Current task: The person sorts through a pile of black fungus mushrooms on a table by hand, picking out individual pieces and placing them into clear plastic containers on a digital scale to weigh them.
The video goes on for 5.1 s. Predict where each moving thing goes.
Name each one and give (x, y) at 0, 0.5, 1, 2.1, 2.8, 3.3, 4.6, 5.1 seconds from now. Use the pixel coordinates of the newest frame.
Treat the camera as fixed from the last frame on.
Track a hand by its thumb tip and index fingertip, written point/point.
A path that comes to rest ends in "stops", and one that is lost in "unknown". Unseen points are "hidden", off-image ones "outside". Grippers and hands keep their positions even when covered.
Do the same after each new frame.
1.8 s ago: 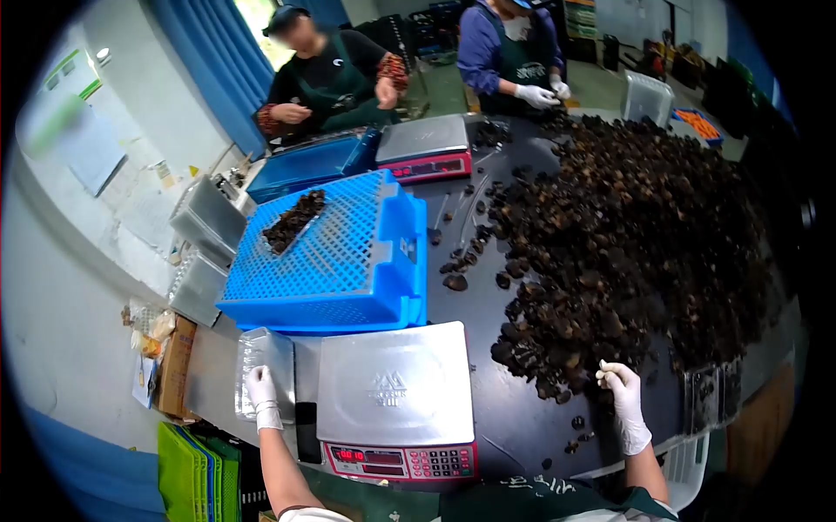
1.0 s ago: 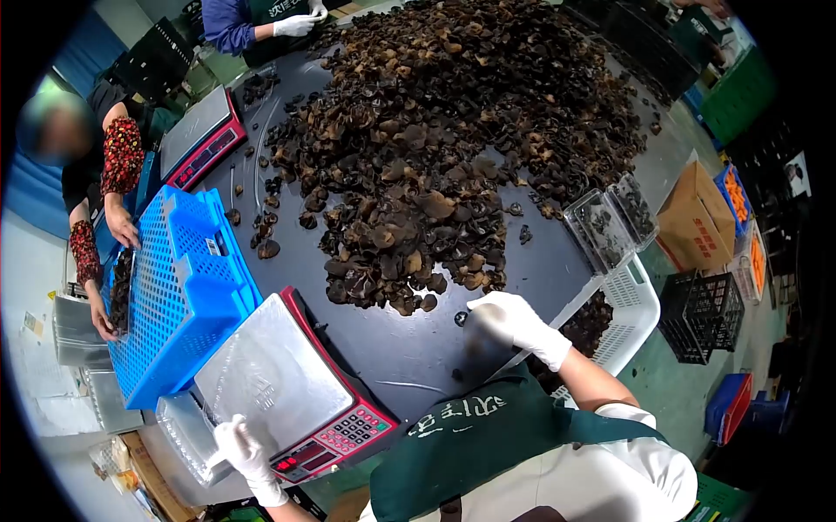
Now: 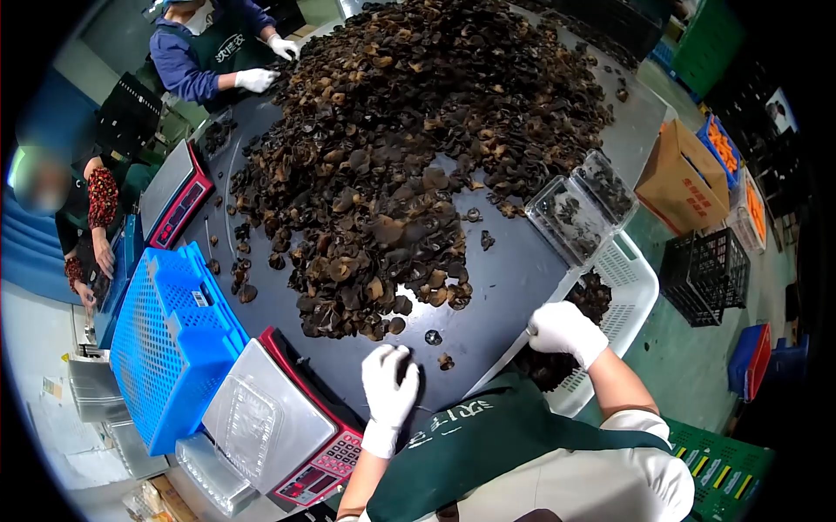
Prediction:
handful of black fungus: hidden hidden hidden (444, 367) (442, 363) (424, 376) (415, 377) (409, 384)
left hand: (411, 367)/(405, 353) (425, 364)/(420, 349) (425, 373)/(418, 358) (401, 386)/(393, 365) (406, 378)/(403, 365) (364, 337)/(358, 310) (379, 381)/(382, 372) (354, 357)/(350, 340)
right hand: (537, 337)/(539, 334) (441, 365)/(426, 342) (434, 373)/(419, 347) (507, 336)/(501, 323) (460, 360)/(464, 351) (427, 334)/(416, 317) (434, 371)/(427, 366) (402, 357)/(392, 346)

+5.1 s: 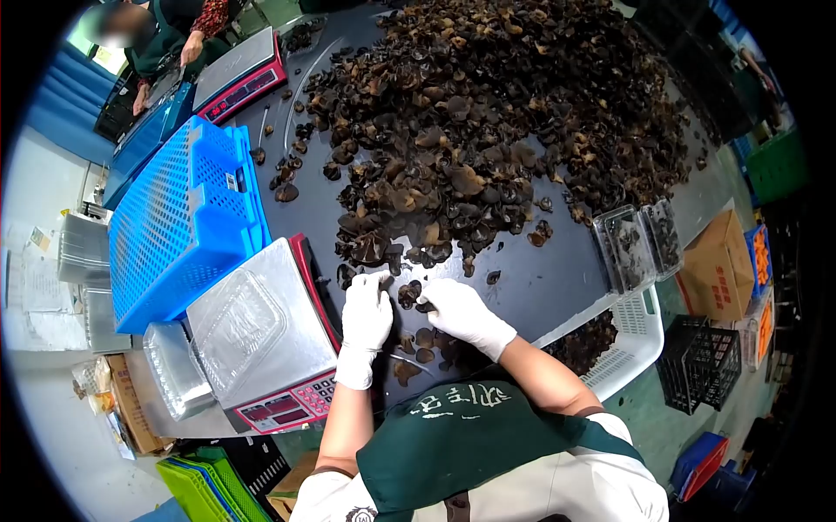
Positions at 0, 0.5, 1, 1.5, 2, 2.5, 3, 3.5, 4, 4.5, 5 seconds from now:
handful of black fungus: (428, 342) (460, 335) (449, 342) (454, 342) (450, 339) (449, 338) (459, 338) (462, 331) (454, 344) (470, 334) (478, 353)
left hand: (384, 294)/(387, 275) (414, 321)/(431, 305) (402, 334)/(411, 326) (411, 344)/(418, 325) (421, 387)/(416, 356) (421, 370)/(407, 344) (409, 336)/(405, 319) (458, 375)/(465, 346) (427, 385)/(406, 331) (406, 362)/(408, 339) (459, 384)/(459, 351)
right hand: (431, 312)/(426, 298) (542, 328)/(551, 312) (466, 318)/(465, 313) (489, 328)/(480, 330) (475, 369)/(465, 312) (473, 336)/(472, 308) (471, 295)/(473, 292) (487, 300)/(479, 285) (464, 364)/(440, 313) (467, 319)/(466, 311) (476, 365)/(465, 335)

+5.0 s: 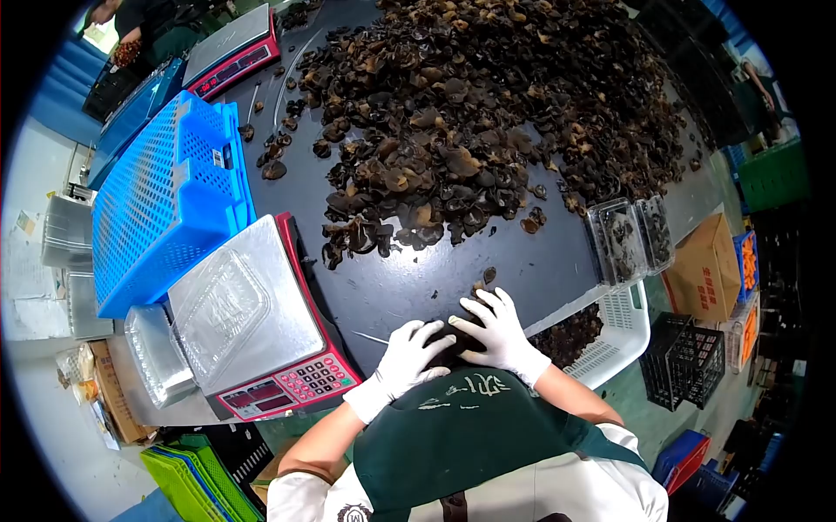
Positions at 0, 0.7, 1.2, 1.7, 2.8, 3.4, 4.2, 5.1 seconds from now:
handful of black fungus: (468, 339) (514, 279) (521, 289) (485, 296) (442, 313) (447, 328) (433, 286) (252, 291)
few black fungus pieces: hidden hidden (441, 353) (203, 337) (229, 320) stops
left hand: (449, 371)/(449, 337) (458, 360)/(469, 326) (459, 353)/(463, 342) (207, 331)/(199, 320) (412, 336)/(412, 319) (419, 342)/(425, 333) (364, 359)/(369, 367) (392, 374)/(396, 371)
right hand: (466, 351)/(455, 320) (499, 280)/(498, 265) (522, 265)/(512, 256) (484, 270)/(470, 265) (435, 283)/(415, 289) (450, 297)/(426, 300) (413, 254)/(398, 263) (281, 245)/(274, 236)

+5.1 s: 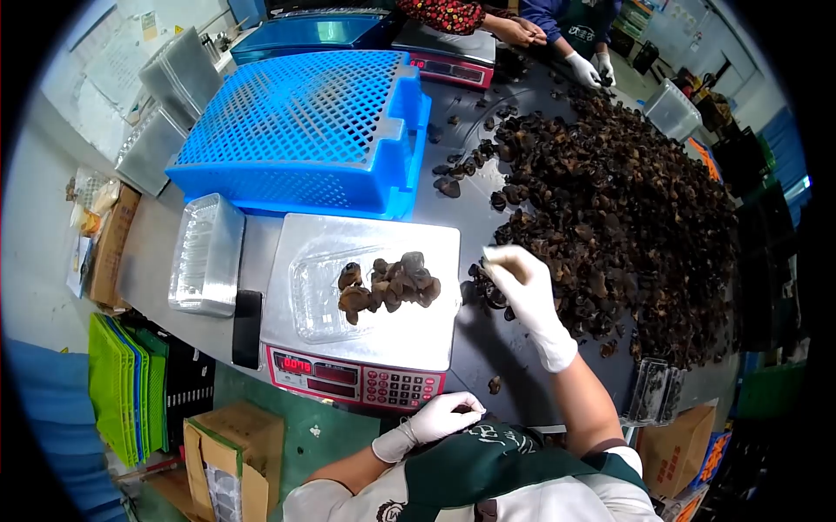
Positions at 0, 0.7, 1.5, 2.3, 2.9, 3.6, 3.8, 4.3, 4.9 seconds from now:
handful of black fungus: hidden hidden hidden hidden hidden hidden hidden (548, 345) (530, 361)
left hand: (479, 416)/(479, 414) (483, 420)/(487, 419) (384, 304)/(386, 294) (379, 297)/(378, 288) (370, 290)/(371, 284) (491, 375)/(480, 385) (517, 384)/(525, 360) (525, 381)/(537, 337) (486, 405)/(487, 378)
right hand: (489, 270)/(484, 259) (459, 328)/(459, 295) (543, 423)/(545, 436) (533, 414)/(531, 404) (532, 415)/(529, 405) (615, 316)/(617, 306) (586, 307)/(599, 297) (555, 372)/(567, 349) (561, 382)/(561, 381)

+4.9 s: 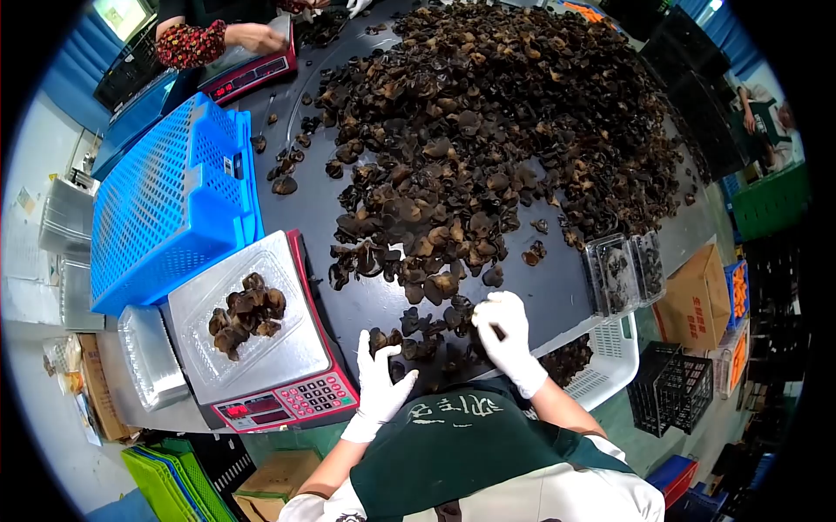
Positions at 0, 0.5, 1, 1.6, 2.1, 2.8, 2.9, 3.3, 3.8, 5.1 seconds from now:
left hand: (412, 375)/(395, 350) (401, 372)/(381, 336) (416, 361)/(410, 333) (408, 369)/(402, 340) (412, 360)/(407, 347) (413, 379)/(392, 331) (411, 379)/(383, 331) (410, 393)/(373, 345) (401, 389)/(357, 351) (400, 388)/(360, 348)
right hand: (477, 322)/(475, 322) (496, 272)/(485, 262) (460, 347)/(450, 334) (526, 359)/(527, 353) (456, 344)/(448, 332) (520, 353)/(520, 344) (504, 342)/(504, 320) (464, 338)/(464, 313) (524, 339)/(523, 338) (479, 374)/(481, 351)

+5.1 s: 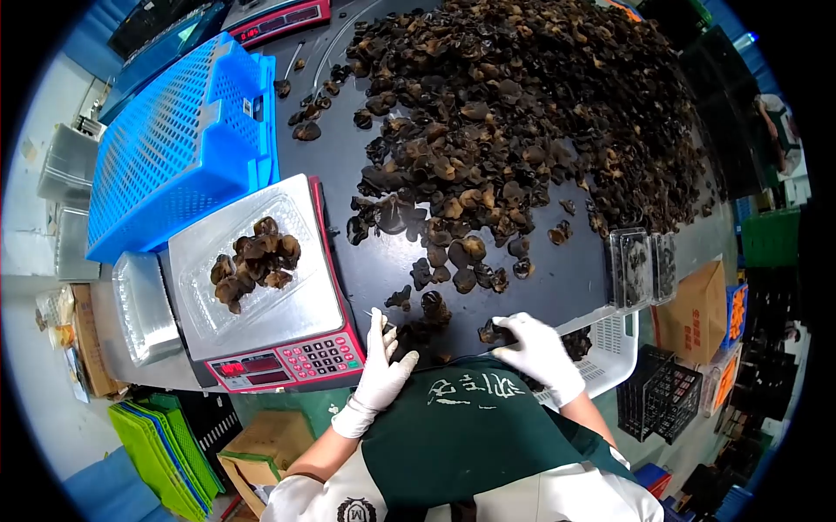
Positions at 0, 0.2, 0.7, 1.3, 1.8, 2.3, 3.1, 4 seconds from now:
handful of black fungus: (453, 274) (453, 274) (448, 283) (456, 273) (455, 278) (531, 258) (515, 294) (489, 297)
left hand: (413, 356)/(373, 309) (412, 355)/(376, 306) (412, 326)/(411, 304) (445, 278)/(445, 247) (435, 270)/(439, 257) (454, 268)/(460, 260) (435, 281)/(450, 280) (482, 305)/(481, 292)
right hand: (497, 349)/(501, 325) (483, 342)/(485, 330) (442, 313)/(439, 302) (459, 300)/(461, 276) (452, 286)/(454, 266) (524, 262)/(535, 244) (520, 270)/(506, 269) (498, 274)/(483, 271)

